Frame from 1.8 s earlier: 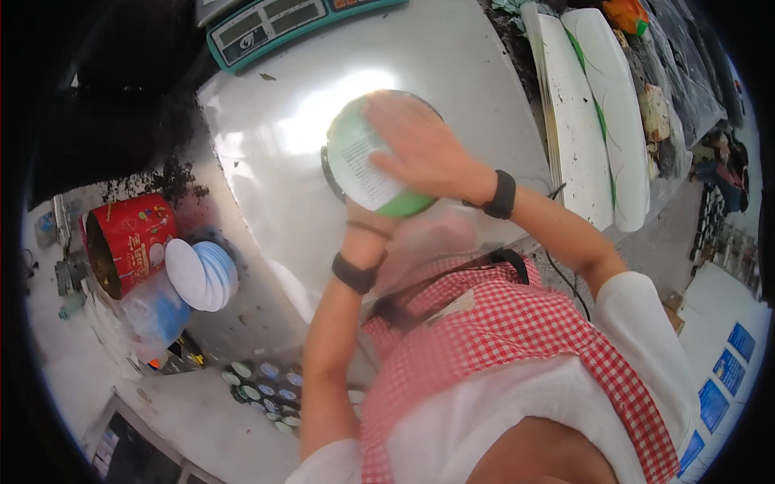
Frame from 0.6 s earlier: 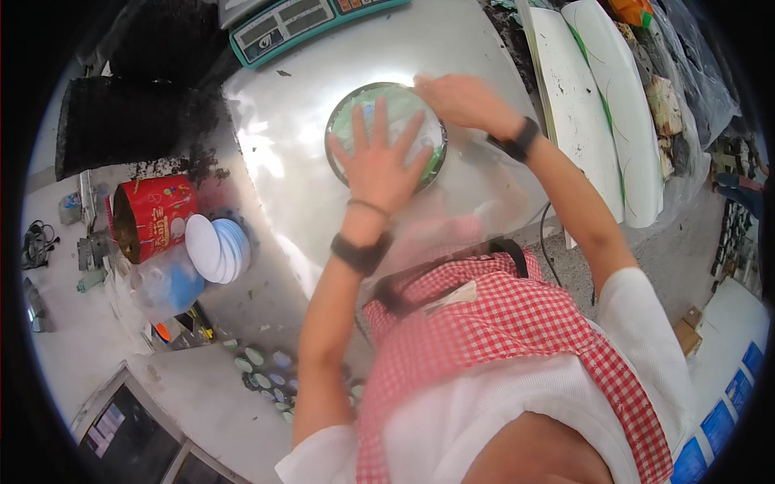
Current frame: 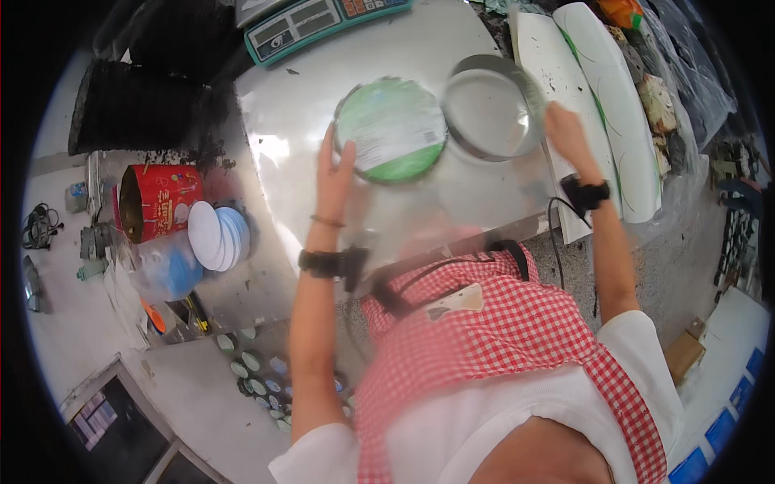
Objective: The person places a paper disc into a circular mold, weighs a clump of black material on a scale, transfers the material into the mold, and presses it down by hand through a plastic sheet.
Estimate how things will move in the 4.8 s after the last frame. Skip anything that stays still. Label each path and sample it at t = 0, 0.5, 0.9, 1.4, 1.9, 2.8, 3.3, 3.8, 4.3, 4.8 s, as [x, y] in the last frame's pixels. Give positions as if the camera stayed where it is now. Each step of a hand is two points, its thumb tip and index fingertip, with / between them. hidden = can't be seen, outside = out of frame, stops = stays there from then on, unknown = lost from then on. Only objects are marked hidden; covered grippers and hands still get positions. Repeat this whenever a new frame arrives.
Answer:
metal ring mold: [493, 108] [439, 135] [439, 135] [432, 174] [398, 130] stops
clear plastic sheet: hidden [377, 184] [387, 184] [382, 175] [396, 155] [399, 146] stops
round paper disc: [203, 234] [203, 234] [203, 234] [203, 234] [203, 234] [194, 211] [323, 72] [404, 121] [394, 125] [394, 125]
left hand: [355, 149]/[323, 135] [333, 260]/[335, 231] [365, 247]/[371, 223] [362, 240]/[364, 236] [351, 246]/[352, 239] [183, 232]/[181, 233] [327, 115]/[327, 93] [408, 165]/[412, 136] [371, 176]/[398, 137] [426, 82]/[452, 42]
right hand: [547, 107]/[552, 108] [481, 220]/[472, 199] [487, 231]/[483, 216] [496, 221]/[488, 215] [420, 264]/[398, 251] outside outside outside outside [678, 14]/[668, 4]

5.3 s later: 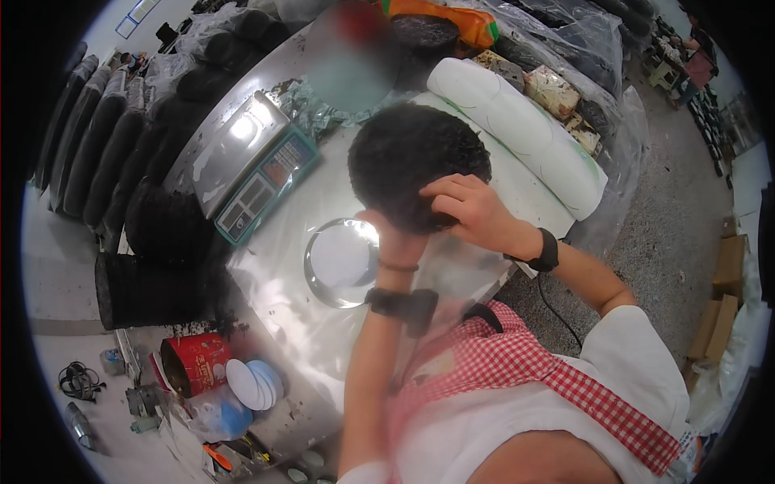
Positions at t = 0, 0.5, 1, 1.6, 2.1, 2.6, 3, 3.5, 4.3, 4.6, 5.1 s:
metal ring mold: [346, 263] [346, 263] [346, 263] [346, 263] [346, 263] [346, 263] [346, 263] [341, 269] [345, 272] [340, 269] [350, 278]
clear plastic sheet: [357, 266] [357, 266] [357, 266] [357, 266] [357, 266] [357, 266] [357, 266] [351, 271] [350, 269] [350, 270] [348, 287]
black dried seaweed cake: [409, 179] [380, 172] [294, 245] [247, 165] stops
black dried seaweed cake: [421, 157] [454, 107] [406, 32] [371, 36] [208, 141] [204, 175] [204, 175] [207, 158] [235, 111] [336, 166] [318, 288]
left hand: [351, 210]/[406, 171] [375, 201]/[372, 179] [259, 259]/[257, 244] [193, 177]/[174, 189] [171, 309]/[158, 297] [182, 309]/[170, 294] [207, 312]/[188, 292] [369, 273]/[353, 243] [368, 271]/[353, 246] [364, 265]/[350, 241] [334, 295]/[297, 277]
right hand: [444, 215]/[439, 203] [511, 98]/[494, 90] [367, 140]/[374, 127] [424, 28]/[406, 16] [225, 111]/[235, 106] [311, 66]/[303, 57] [343, 82]/[332, 72] [245, 166]/[221, 155] [277, 60]/[272, 63] [406, 101]/[391, 111] [374, 293]/[347, 281]

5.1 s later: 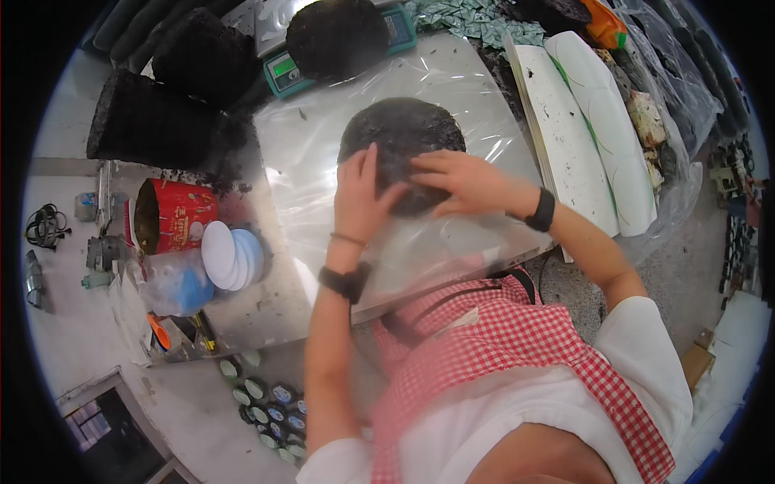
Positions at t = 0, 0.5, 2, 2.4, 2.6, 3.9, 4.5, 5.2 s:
clear plastic sheet: [400, 181] [400, 181] [400, 181] [400, 181] [400, 181] [408, 167] [396, 178] [414, 160]
black dried seaweed cake: [337, 38] [337, 38] [410, 184] [411, 199] [411, 199] [402, 181] [408, 170] [426, 169]
left hand: [392, 179]/[359, 142] [414, 197]/[393, 131] [429, 191]/[421, 149] [442, 203]/[442, 170] [443, 201]/[442, 168] [440, 186]/[441, 162] [391, 233]/[390, 219] [416, 172]/[402, 141]
right hand: [438, 195]/[414, 169] [430, 173]/[405, 130] [439, 154]/[444, 127] [418, 146]/[414, 135] [437, 149]/[436, 128] [431, 165]/[415, 136] [406, 174]/[389, 155] [416, 176]/[402, 141]

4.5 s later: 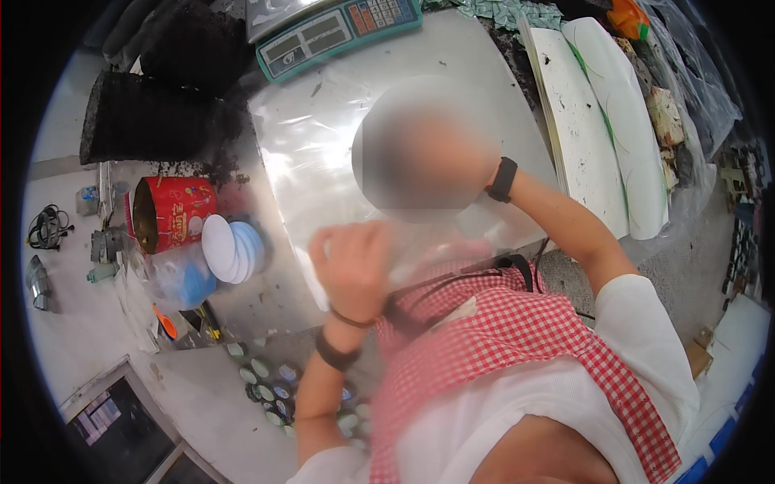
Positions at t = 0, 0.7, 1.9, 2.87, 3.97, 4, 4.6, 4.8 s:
clear plastic sheet: [394, 175] [412, 152] [416, 160] hidden hidden hidden hidden hidden
black dried seaweed cake: [409, 155] [422, 151] [414, 165] [412, 171] [405, 158] [405, 158] [392, 156] [387, 155]
left hand: [387, 239]/[387, 225] [416, 168]/[401, 133] [437, 169]/[418, 132] [434, 160]/[432, 132] [435, 158]/[426, 125] [436, 158]/[426, 125] [429, 154]/[419, 126] [421, 155]/[410, 129]
right hand: [404, 173]/[385, 152] [417, 170]/[401, 132] [474, 118]/[465, 112] [537, 148]/[531, 136] [631, 200]/[633, 197] [630, 201]/[632, 197] [626, 194]/[632, 193] [659, 179]/[659, 181]

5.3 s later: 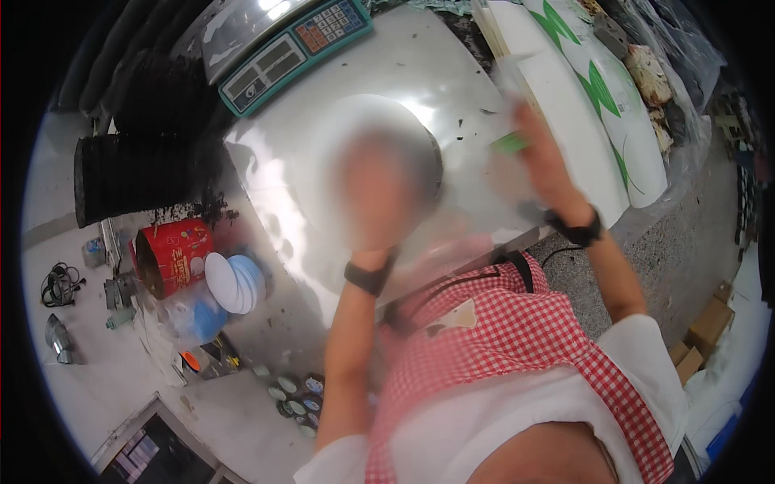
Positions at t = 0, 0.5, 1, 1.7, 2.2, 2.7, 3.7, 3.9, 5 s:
metal ring mold: [390, 177] [390, 177] [390, 177] [390, 177] [368, 213] [431, 148] [407, 314] [380, 181] [377, 159]
green and white round label: [513, 127] [384, 176] [373, 176] [379, 169] [375, 171] [351, 221] hidden hidden hidden
clear plastic sheet: hidden hidden hidden hidden hidden hidden [380, 185] [391, 179] [392, 162]
left hand: [401, 174]/[385, 141] [412, 188]/[387, 156] [406, 206]/[386, 168] [319, 186]/[316, 168] [424, 201]/[405, 172] [314, 254]/[293, 232] [317, 222]/[321, 222] [341, 242]/[315, 250] [212, 297]/[208, 302]
right hand: [519, 146]/[507, 112] [436, 196]/[405, 185] [367, 184]/[359, 140] [382, 241]/[369, 227] [402, 181]/[397, 170] [491, 152]/[501, 140] [483, 311]/[476, 300] [427, 231]/[420, 226] outside

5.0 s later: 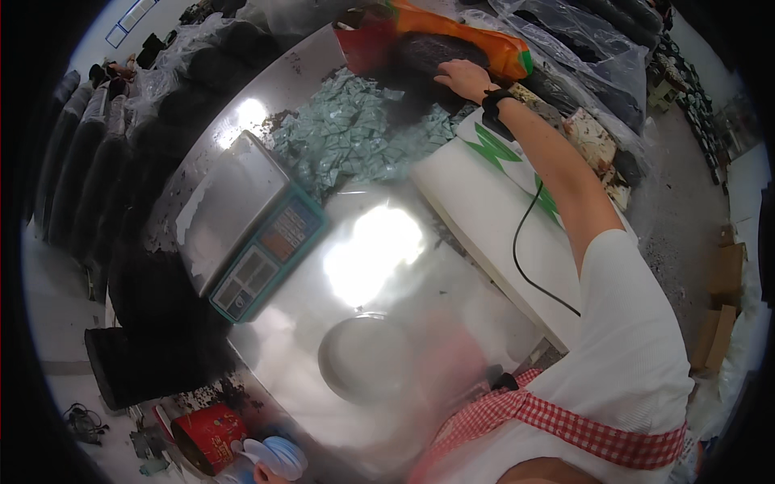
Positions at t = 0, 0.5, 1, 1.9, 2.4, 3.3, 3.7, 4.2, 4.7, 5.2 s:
round paper disc: [258, 456] [260, 381] [377, 359] [371, 353] stops
black dried seaweed cake: hidden hidden hidden [499, 52] [390, 283] [198, 265] [221, 212] stops
black dried seaweed cake: [441, 56] [446, 54] [445, 54] [511, 36] [551, 171] [446, 64] [441, 69] [469, 20] [312, 75] [235, 189]
left hand: [260, 463]/[257, 466] [277, 406]/[258, 403] [381, 393]/[381, 374] [387, 400]/[359, 368] [363, 348]/[356, 313] [212, 315]/[193, 289] [243, 241]/[214, 205] [200, 344]/[178, 317] [153, 316]/[138, 292] [221, 201]/[211, 184]
right hand: [436, 79]/[440, 70] [442, 65]/[429, 55] [441, 80]/[428, 70] [541, 74]/[545, 53] [587, 204]/[600, 190] [443, 102]/[440, 75] [442, 101]/[437, 78] [493, 33]/[501, 23] [343, 51]/[344, 41] [219, 180]/[227, 163]

